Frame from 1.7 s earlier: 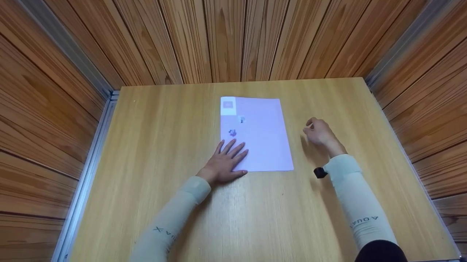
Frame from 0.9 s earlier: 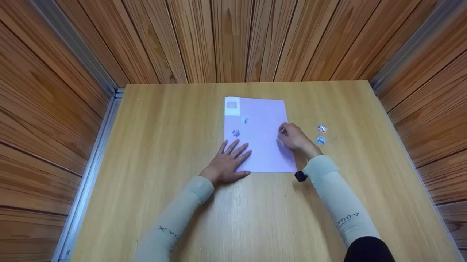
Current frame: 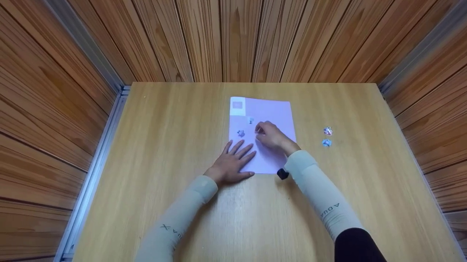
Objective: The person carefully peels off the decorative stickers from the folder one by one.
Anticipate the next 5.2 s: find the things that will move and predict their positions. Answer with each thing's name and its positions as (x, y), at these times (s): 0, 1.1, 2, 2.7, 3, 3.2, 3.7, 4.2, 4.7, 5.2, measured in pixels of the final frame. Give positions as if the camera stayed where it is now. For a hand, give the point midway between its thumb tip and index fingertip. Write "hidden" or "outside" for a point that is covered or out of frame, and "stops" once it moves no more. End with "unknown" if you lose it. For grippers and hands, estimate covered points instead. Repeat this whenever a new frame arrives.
purple cartoon sticker: (241, 133) (240, 133) (240, 134) (240, 134) (240, 134) (240, 134) (241, 134) (242, 134) (244, 133) (253, 135)
right hand: (259, 134) (243, 132) (243, 132) (244, 132) (244, 132) (244, 132) (245, 133) (245, 131) (248, 130) (257, 131)

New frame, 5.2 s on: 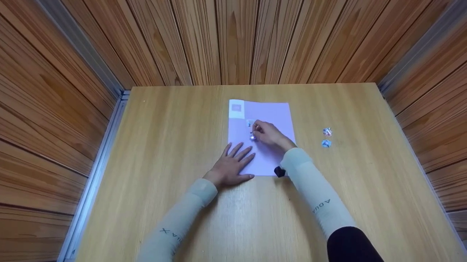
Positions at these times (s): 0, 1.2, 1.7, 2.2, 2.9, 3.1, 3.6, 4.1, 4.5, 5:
purple cartoon sticker: (252, 137) (277, 137) (282, 137) (288, 139) (300, 141) (307, 145) (316, 151) (319, 155) stops
right hand: (256, 133) (282, 133) (287, 134) (294, 137) (307, 139) (314, 142) (324, 149) (326, 152) stops

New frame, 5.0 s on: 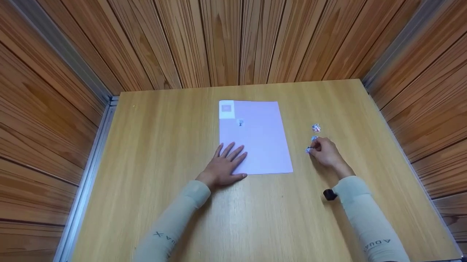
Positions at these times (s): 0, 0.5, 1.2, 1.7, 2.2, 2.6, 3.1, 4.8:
right hand: (314, 149) (314, 150) (315, 148) (314, 144) (306, 139) (294, 140) (281, 140) unknown

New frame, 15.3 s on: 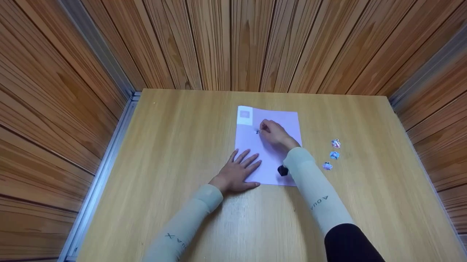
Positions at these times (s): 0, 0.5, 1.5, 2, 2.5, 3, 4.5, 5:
pale blue-white cartoon sticker: (258, 131) (258, 131) (259, 133) (259, 135) (260, 136) (264, 138) (285, 139) (296, 139)
right hand: (265, 131) (265, 131) (265, 131) (266, 132) (267, 133) (271, 134) (293, 136) (305, 137)

